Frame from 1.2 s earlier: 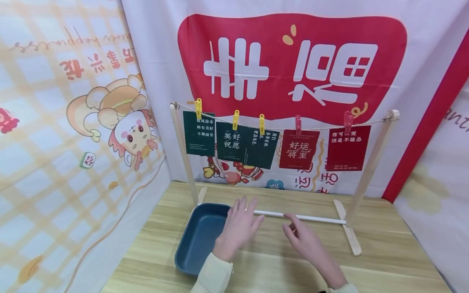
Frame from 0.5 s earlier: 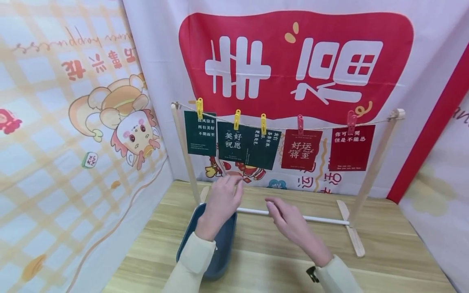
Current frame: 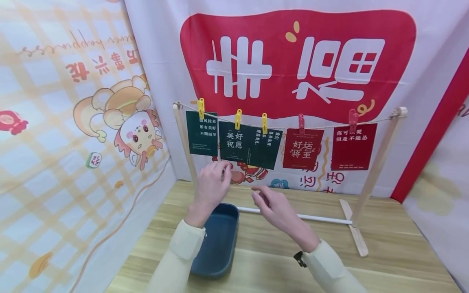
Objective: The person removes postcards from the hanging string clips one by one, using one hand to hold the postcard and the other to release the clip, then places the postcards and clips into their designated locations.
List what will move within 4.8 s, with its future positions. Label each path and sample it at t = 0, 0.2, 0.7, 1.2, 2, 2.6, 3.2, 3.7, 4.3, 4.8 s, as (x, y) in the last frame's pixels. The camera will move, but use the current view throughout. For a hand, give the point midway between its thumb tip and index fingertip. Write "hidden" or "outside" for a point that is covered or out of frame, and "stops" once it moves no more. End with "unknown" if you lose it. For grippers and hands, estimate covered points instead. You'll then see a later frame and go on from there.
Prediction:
yellow clip: (201, 109) (201, 109) (201, 109) (201, 109) (201, 109) (201, 109) (201, 109) (202, 110) (202, 106) (199, 97)
left hand: (227, 166) (222, 158) (211, 142) (192, 119) (192, 90) (199, 95) (198, 98) (201, 99) (201, 99) (197, 89)
right hand: (247, 193) (242, 187) (231, 177) (227, 163) (217, 156) (215, 150) (212, 147) (206, 147) (209, 146) (210, 145)

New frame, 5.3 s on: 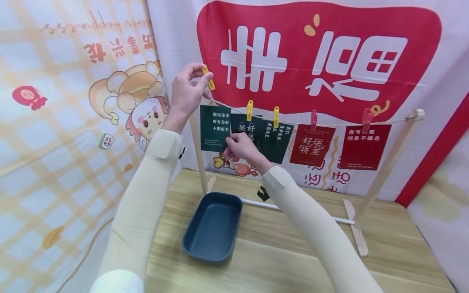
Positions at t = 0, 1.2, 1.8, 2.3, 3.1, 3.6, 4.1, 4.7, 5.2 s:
green postcard with three horizontal text lines: (215, 129) (245, 176) (264, 196) (287, 205) (315, 227) (327, 242) (337, 262) (341, 266) (342, 265)
yellow clip: (209, 79) (205, 125) (214, 167) (216, 185) (223, 200) (226, 205) (225, 210) (224, 216) (224, 217)
left hand: (206, 70) (197, 126) (206, 168) (209, 185) (216, 200) (219, 205) (219, 204) (216, 209) (216, 211)
right hand: (221, 143) (251, 188) (269, 207) (292, 218) (322, 241) (333, 254) (346, 272) (348, 278) unknown

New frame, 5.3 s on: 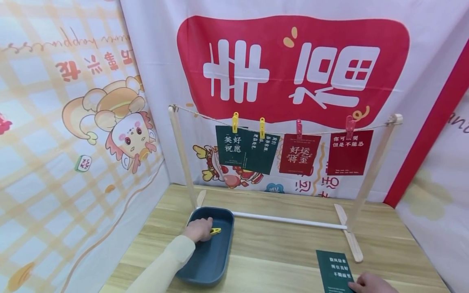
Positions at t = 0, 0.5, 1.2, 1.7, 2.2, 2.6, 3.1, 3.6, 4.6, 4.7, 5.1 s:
left hand: (206, 225) (210, 221) (209, 203) (204, 177) (209, 151) (215, 127) (229, 116) (231, 115) (240, 116) stops
right hand: (347, 287) (347, 285) (326, 255) (312, 221) (290, 202) (272, 190) (252, 177) (241, 166) (237, 155) stops

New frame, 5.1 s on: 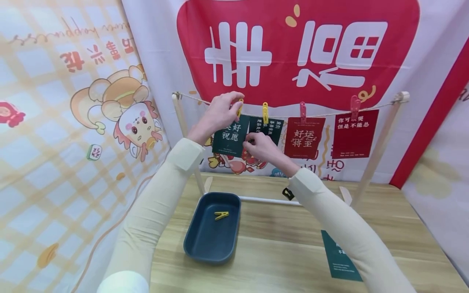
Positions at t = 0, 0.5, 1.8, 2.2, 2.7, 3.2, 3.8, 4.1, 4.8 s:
green postcard with four large characters: (230, 135) (232, 136) (229, 138) (231, 140) (233, 149) (253, 168) (280, 183) (293, 196) (318, 221)
yellow clip: (240, 108) (239, 108) (238, 108) (240, 103) (234, 95) (226, 107) (224, 134) (218, 141) (216, 157)
left hand: (242, 101) (241, 101) (241, 97) (242, 93) (234, 88) (224, 101) (217, 132) (211, 142) (212, 157)
right hand: (239, 143) (239, 141) (238, 144) (239, 146) (242, 155) (263, 174) (288, 188) (299, 198) (326, 223)

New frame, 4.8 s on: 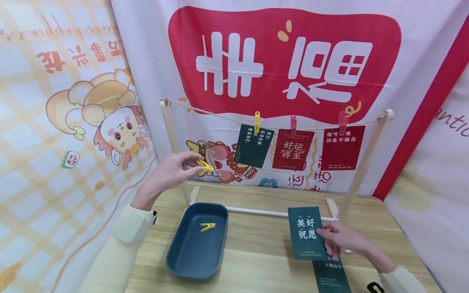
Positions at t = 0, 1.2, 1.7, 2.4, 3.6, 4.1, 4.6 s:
green postcard with four large characters: (307, 234) (330, 265) (332, 265) (331, 264) (330, 267) stops
yellow clip: (205, 166) (210, 225) (209, 232) (205, 240) stops
left hand: (200, 166) (206, 223) (204, 230) (198, 239) (196, 236) (205, 223) (214, 208)
right hand: (314, 235) (336, 267) (338, 262) (336, 263) (332, 262) (323, 241) (318, 222)

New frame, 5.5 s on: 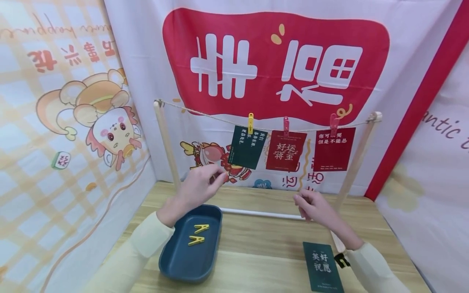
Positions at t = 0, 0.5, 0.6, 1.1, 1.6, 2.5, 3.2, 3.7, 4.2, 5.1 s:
green postcard with sideways text: (248, 147) (248, 147) (248, 147) (248, 147) (248, 147) (248, 147) (246, 150) (247, 151) (249, 152) (245, 162)
left hand: (224, 176) (234, 154) (236, 148) (243, 129) (245, 118) (254, 119) (255, 123) (255, 123) (260, 127) (254, 111)
right hand: (291, 202) (280, 193) (278, 191) (267, 174) (261, 168) (252, 162) (249, 166) (251, 165) (253, 167) (253, 178)

